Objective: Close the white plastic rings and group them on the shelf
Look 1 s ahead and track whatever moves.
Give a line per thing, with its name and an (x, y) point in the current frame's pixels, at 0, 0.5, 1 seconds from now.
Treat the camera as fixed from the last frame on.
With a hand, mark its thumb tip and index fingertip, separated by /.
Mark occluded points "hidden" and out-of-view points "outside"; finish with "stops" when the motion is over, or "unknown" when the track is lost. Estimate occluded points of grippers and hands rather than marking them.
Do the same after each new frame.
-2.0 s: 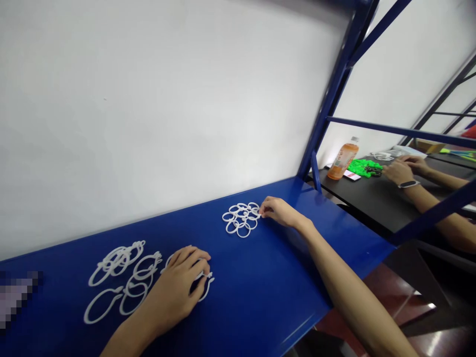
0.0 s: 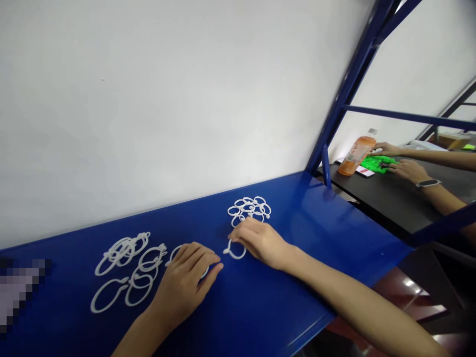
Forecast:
white plastic ring: (237, 248) (267, 218) hidden
white plastic ring: (199, 267) (198, 272) (204, 258)
left hand: (214, 260)/(217, 260) (196, 259)/(198, 261) (203, 248)/(203, 246)
right hand: (236, 238)/(231, 238) (268, 210)/(265, 213) (248, 216)/(247, 209)

